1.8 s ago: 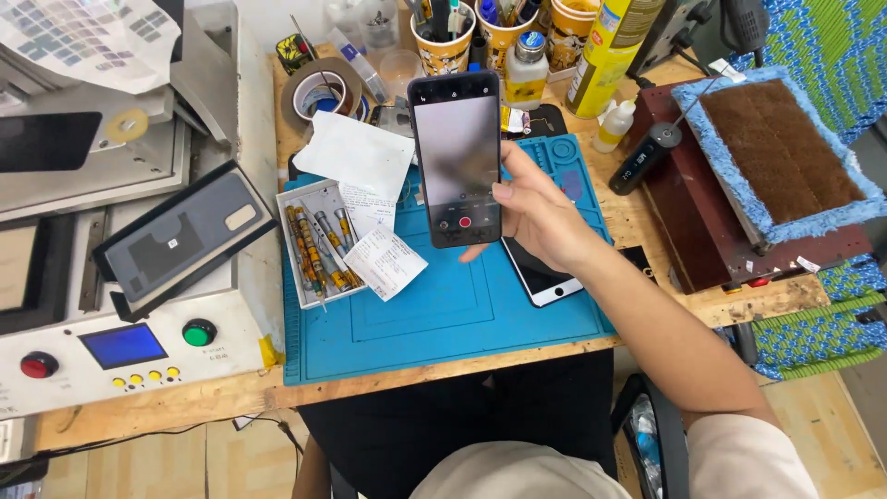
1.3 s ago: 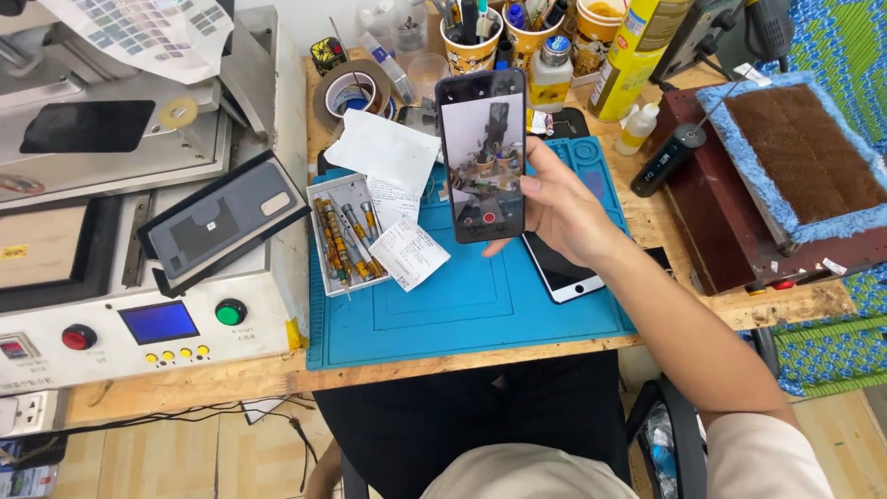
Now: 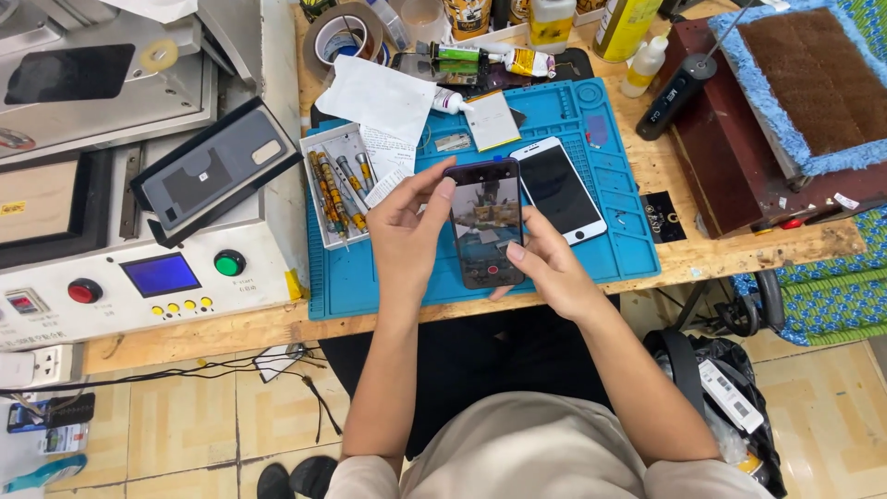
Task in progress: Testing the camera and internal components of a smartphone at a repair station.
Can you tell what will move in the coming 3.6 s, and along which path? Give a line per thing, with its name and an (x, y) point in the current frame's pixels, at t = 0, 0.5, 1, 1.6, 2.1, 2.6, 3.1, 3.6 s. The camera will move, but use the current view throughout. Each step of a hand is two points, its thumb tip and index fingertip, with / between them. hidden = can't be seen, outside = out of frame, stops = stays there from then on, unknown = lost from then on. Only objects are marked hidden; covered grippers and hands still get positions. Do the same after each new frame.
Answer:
left hand: (449, 181)/(447, 157) (445, 184)/(444, 159) (485, 181)/(467, 155) (476, 178)/(462, 153) (460, 174)/(463, 151) (450, 176)/(459, 151) (447, 177)/(459, 150) (453, 185)/(460, 150)
right hand: (510, 244)/(488, 212) (511, 244)/(486, 214) (512, 249)/(489, 214) (509, 247)/(485, 213) (509, 247)/(485, 214) (510, 246)/(486, 216) (510, 247)/(486, 219) (527, 238)/(500, 205)

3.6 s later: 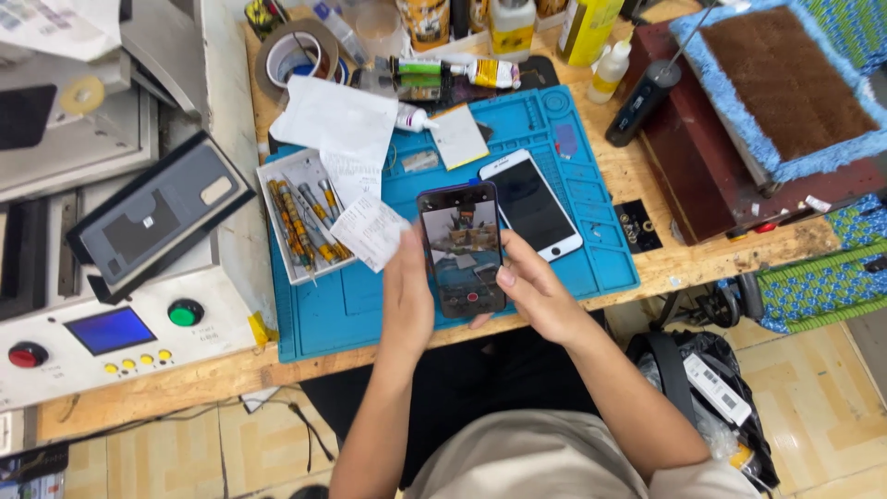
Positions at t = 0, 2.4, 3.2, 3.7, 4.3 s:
dark smartphone with camera app open: (463, 249) (418, 231) (426, 238) (434, 253) (431, 252)
left hand: (412, 228)/(421, 182) (363, 242)/(431, 215) (372, 252)/(432, 214) (380, 270)/(422, 219) (372, 269)/(420, 220)

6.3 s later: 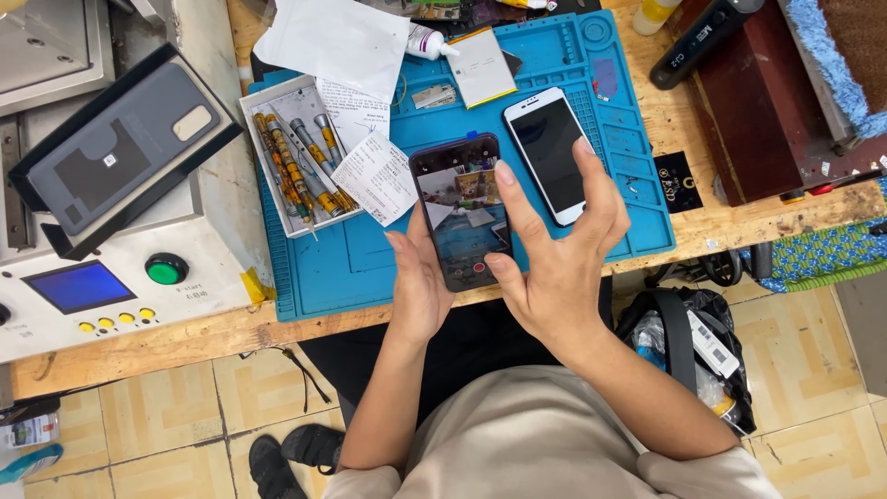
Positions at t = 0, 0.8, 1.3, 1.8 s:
right hand: (492, 259)/(505, 171) (488, 264)/(516, 196) (505, 251)/(513, 201) (461, 287)/(528, 196)

